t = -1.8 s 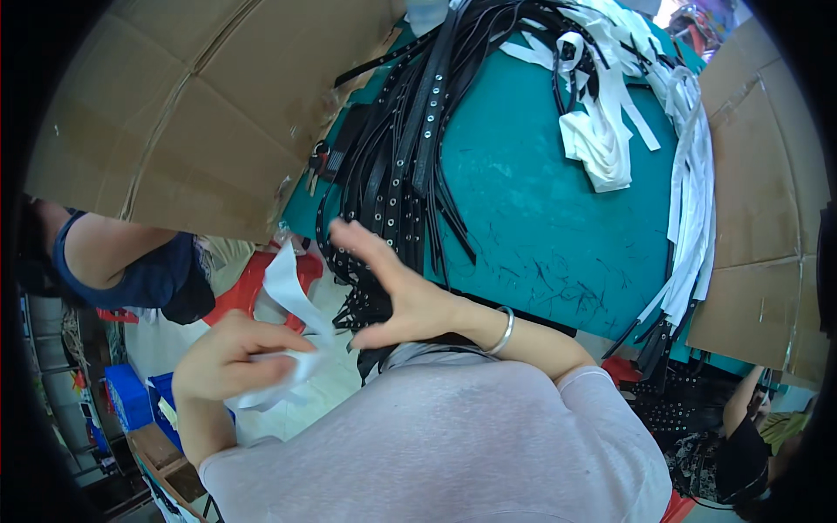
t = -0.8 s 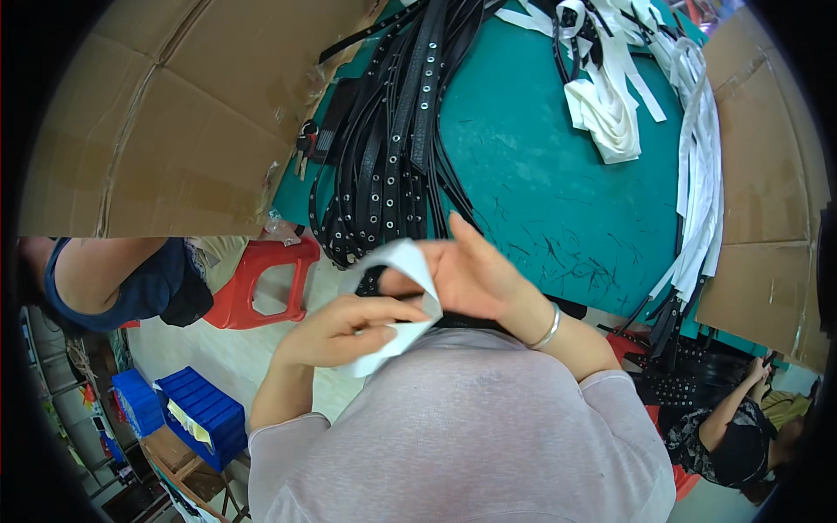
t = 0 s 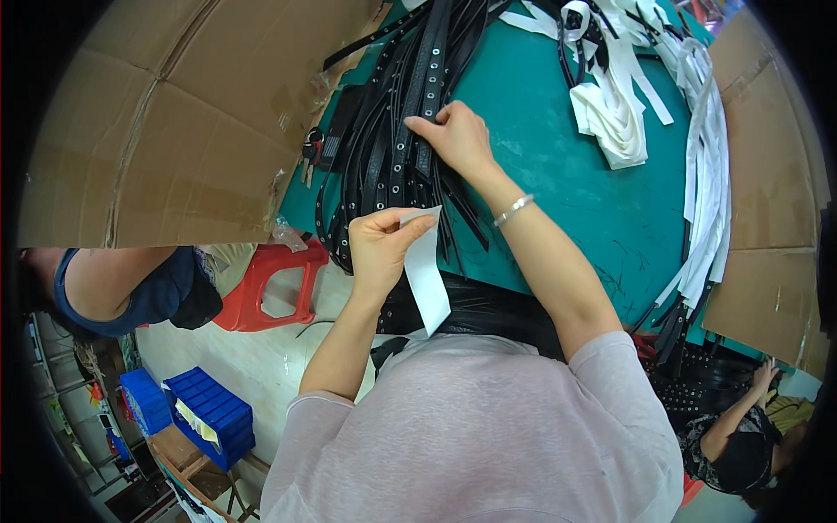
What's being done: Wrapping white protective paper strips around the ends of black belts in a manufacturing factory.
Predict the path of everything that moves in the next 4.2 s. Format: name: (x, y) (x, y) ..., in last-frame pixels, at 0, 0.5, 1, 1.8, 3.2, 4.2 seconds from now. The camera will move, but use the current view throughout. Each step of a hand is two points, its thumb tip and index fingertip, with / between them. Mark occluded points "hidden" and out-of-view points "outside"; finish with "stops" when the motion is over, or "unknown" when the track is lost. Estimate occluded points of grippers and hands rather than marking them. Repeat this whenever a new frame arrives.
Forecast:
white paper sleeve: (426, 281) (431, 284) (433, 275) (394, 322) (392, 307) (383, 315)
black belt with eyelets: (432, 81) (502, 76) (500, 73) (451, 114) (460, 114) (478, 154)
left hand: (427, 219)/(425, 215) (455, 223)/(450, 218) (455, 223)/(452, 222) (430, 246)/(431, 269) (424, 255)/(431, 273) (428, 283)/(427, 289)
right hand: (416, 124)/(442, 128) (484, 133)/(483, 147) (482, 166)/(486, 178) (441, 166)/(430, 173) (445, 165)/(439, 176) (482, 132)/(459, 133)

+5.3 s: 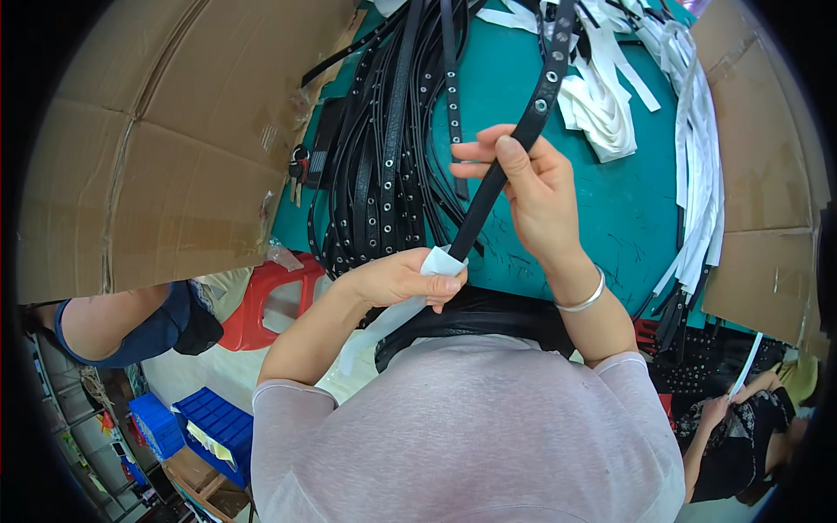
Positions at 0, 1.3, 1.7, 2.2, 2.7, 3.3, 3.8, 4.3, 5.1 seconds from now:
white paper sleeve: (392, 320) (444, 203) (652, 202) (725, 144) stops
black belt with eyelets: (504, 170) (524, 47) (667, 165) (628, 198) stops
white paper sleeve: hidden hidden hidden hidden (561, 92) (555, 151) (545, 115) (313, 321) (473, 299)
black belt with eyelets: (452, 92) (452, 92) (452, 92) (458, 60) (356, 145) (461, 299) (573, 360) (603, 310) (543, 285)
left hand: (456, 286)/(453, 288) (546, 84)/(547, 110) outside (436, 157)/(453, 150) (171, 245)/(226, 234) (534, 234)/(542, 221) (450, 145)/(456, 140) unknown
right hand: (501, 140)/(474, 140) (514, 186)/(474, 160) (684, 121)/(669, 117) (591, 102)/(589, 87) (542, 106)/(538, 106) (501, 303)/(488, 301) (633, 213)/(602, 217) (653, 108)/(631, 111) (586, 247)/(591, 239)

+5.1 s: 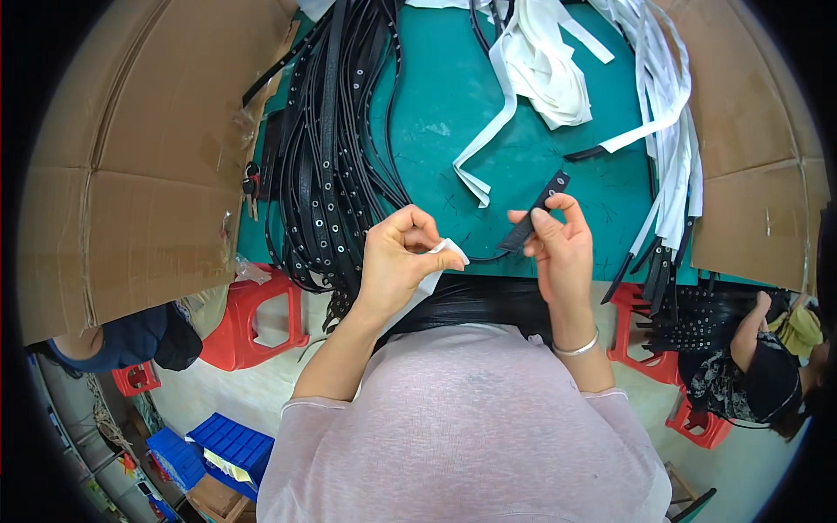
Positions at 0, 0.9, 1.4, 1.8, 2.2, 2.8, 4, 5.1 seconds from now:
white paper sleeve: (421, 285) (421, 305) (416, 306) (418, 324) (395, 340) (362, 340) (350, 345) (366, 325)
black belt with eyelets: (477, 259) (492, 220) (478, 231) (477, 267) (449, 300) (401, 289) (387, 229) (428, 198)
left hand: (457, 255)/(431, 240) (458, 276)/(437, 258) (438, 272)/(432, 271) (429, 302)/(420, 278) (403, 356)/(412, 364) (385, 348)/(396, 350) (369, 348)/(376, 354) (406, 288)/(405, 291)
right hand: (537, 213)/(543, 203) (477, 246)/(502, 249) (456, 255)/(484, 252) (441, 297)/(471, 297) (454, 282)/(467, 258) (411, 273)/(409, 212) (370, 260)/(376, 224) (415, 186)/(395, 185)

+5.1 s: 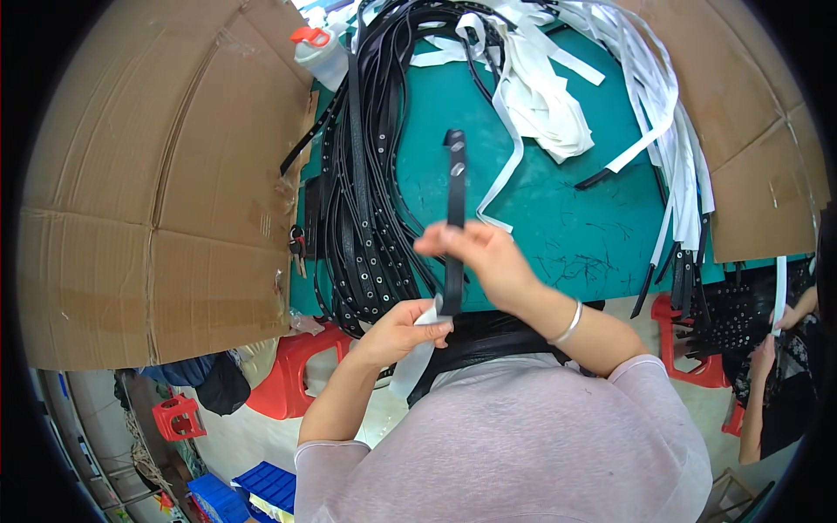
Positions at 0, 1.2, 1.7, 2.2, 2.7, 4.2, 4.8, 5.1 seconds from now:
white paper sleeve: (412, 360) (416, 338) (429, 305) (636, 178) hidden hidden hidden hidden
black belt with eyelets: (455, 242) (485, 204) (483, 177) (568, 35) hidden hidden hidden hidden
white paper sleeve: (517, 146) (517, 146) (517, 146) (517, 146) (511, 145) (247, 452) (442, 320) (441, 322)
black belt with eyelets: hidden hidden hidden hidden hidden (398, 150) (468, 122) (455, 131)
left hand: (445, 324)/(445, 327) (470, 297)/(463, 312) (474, 229)/(485, 238) (571, 236)/(584, 196) (479, 222)/(483, 218) (206, 413)/(209, 407) (479, 282)/(463, 273) (478, 285)/(457, 276)
right hand: (442, 233)/(426, 234) (487, 173)/(467, 170) (484, 192)/(463, 177) (634, 40)/(621, 20) (545, 130)/(539, 113) (438, 209)/(434, 200) (482, 212)/(480, 207) (470, 219)/(468, 214)

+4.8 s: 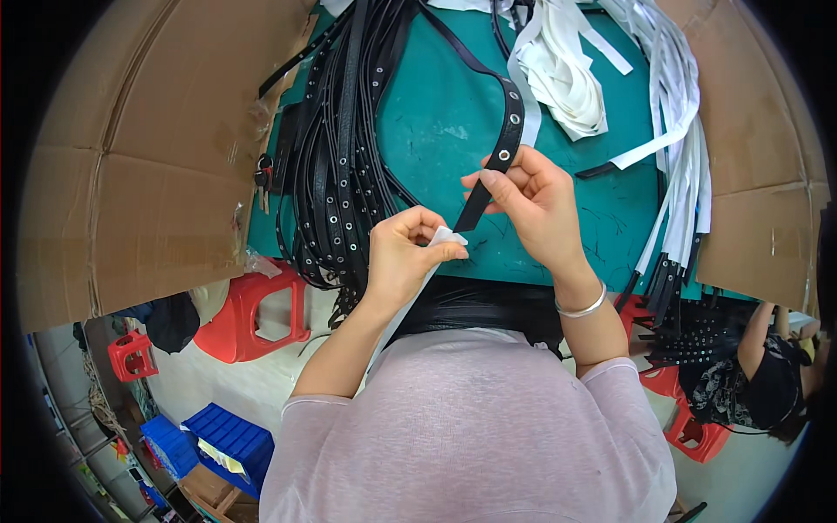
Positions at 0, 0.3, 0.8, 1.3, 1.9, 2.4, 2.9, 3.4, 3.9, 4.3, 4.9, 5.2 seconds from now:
white paper sleeve: (416, 285) (414, 287) (415, 289) (417, 282) (405, 299) (394, 308) (367, 328) (367, 327) (369, 325) (367, 321) (390, 308) (411, 278)
black belt with eyelets: (490, 73) (473, 80) (454, 84) (450, 101) (436, 120) (430, 140) (423, 147) (402, 169) (434, 178) (451, 248) (481, 184) (495, 200)
left hand: (462, 249)/(445, 236) (460, 252)/(439, 239) (460, 248)/(442, 231) (433, 215)/(432, 199) (434, 252)/(429, 278) (427, 263)/(410, 284) (412, 273)/(395, 295) (416, 282)/(398, 286) (423, 291)/(401, 286) (431, 296)/(410, 282) (464, 281)/(480, 236) (421, 287)/(435, 299)
right hand: (484, 174)/(482, 168) (469, 180)/(467, 173) (455, 192)/(454, 186) (444, 221)/(442, 213) (433, 213)/(435, 227) (425, 186)/(419, 194) (410, 186)/(398, 192) (407, 183)/(393, 189) (411, 190)/(394, 191) (433, 187)/(407, 192) (459, 205)/(458, 195) (513, 165)/(498, 151)

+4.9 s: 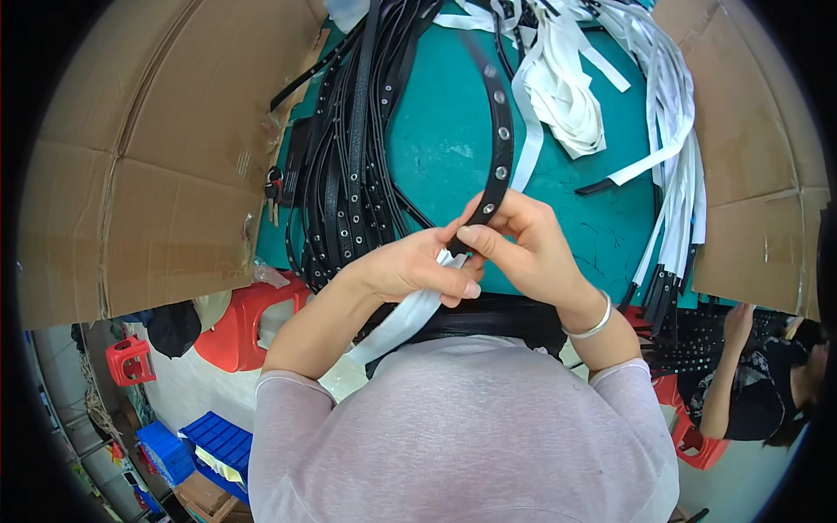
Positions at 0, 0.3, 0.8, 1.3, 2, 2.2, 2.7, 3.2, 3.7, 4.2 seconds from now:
white paper sleeve: (405, 318) (422, 291) (434, 274) (431, 252) (703, 125) (698, 96) stops
black belt with eyelets: (490, 203) (503, 217) (547, 184) (524, 117) (646, 5) hidden hidden hidden hidden hidden
white paper sleeve: (534, 133) (534, 133) (534, 133) (534, 133) (534, 133) (533, 134) (261, 252) (396, 301) (429, 298) (424, 301)
black belt with eyelets: hidden hidden hidden hidden hidden hidden hidden (422, 141) (479, 123) (476, 118)
left hand: (474, 293)/(487, 251) (433, 299)/(444, 310) (466, 265)/(458, 288) (489, 196)/(488, 222) (476, 157)/(487, 133) (511, 213)/(526, 208) (104, 423)/(101, 408) (404, 263)/(416, 263) (463, 260)/(457, 241) (458, 258)/(453, 245)
right hand: (471, 223)/(469, 213) (521, 186)/(507, 172) (566, 156)/(550, 146) (471, 236)/(460, 208) (695, 37)/(703, 29) (565, 94)/(563, 80) (414, 205)/(420, 195) (483, 190)/(489, 192) (518, 210)/(508, 199) (510, 213)/(507, 200)

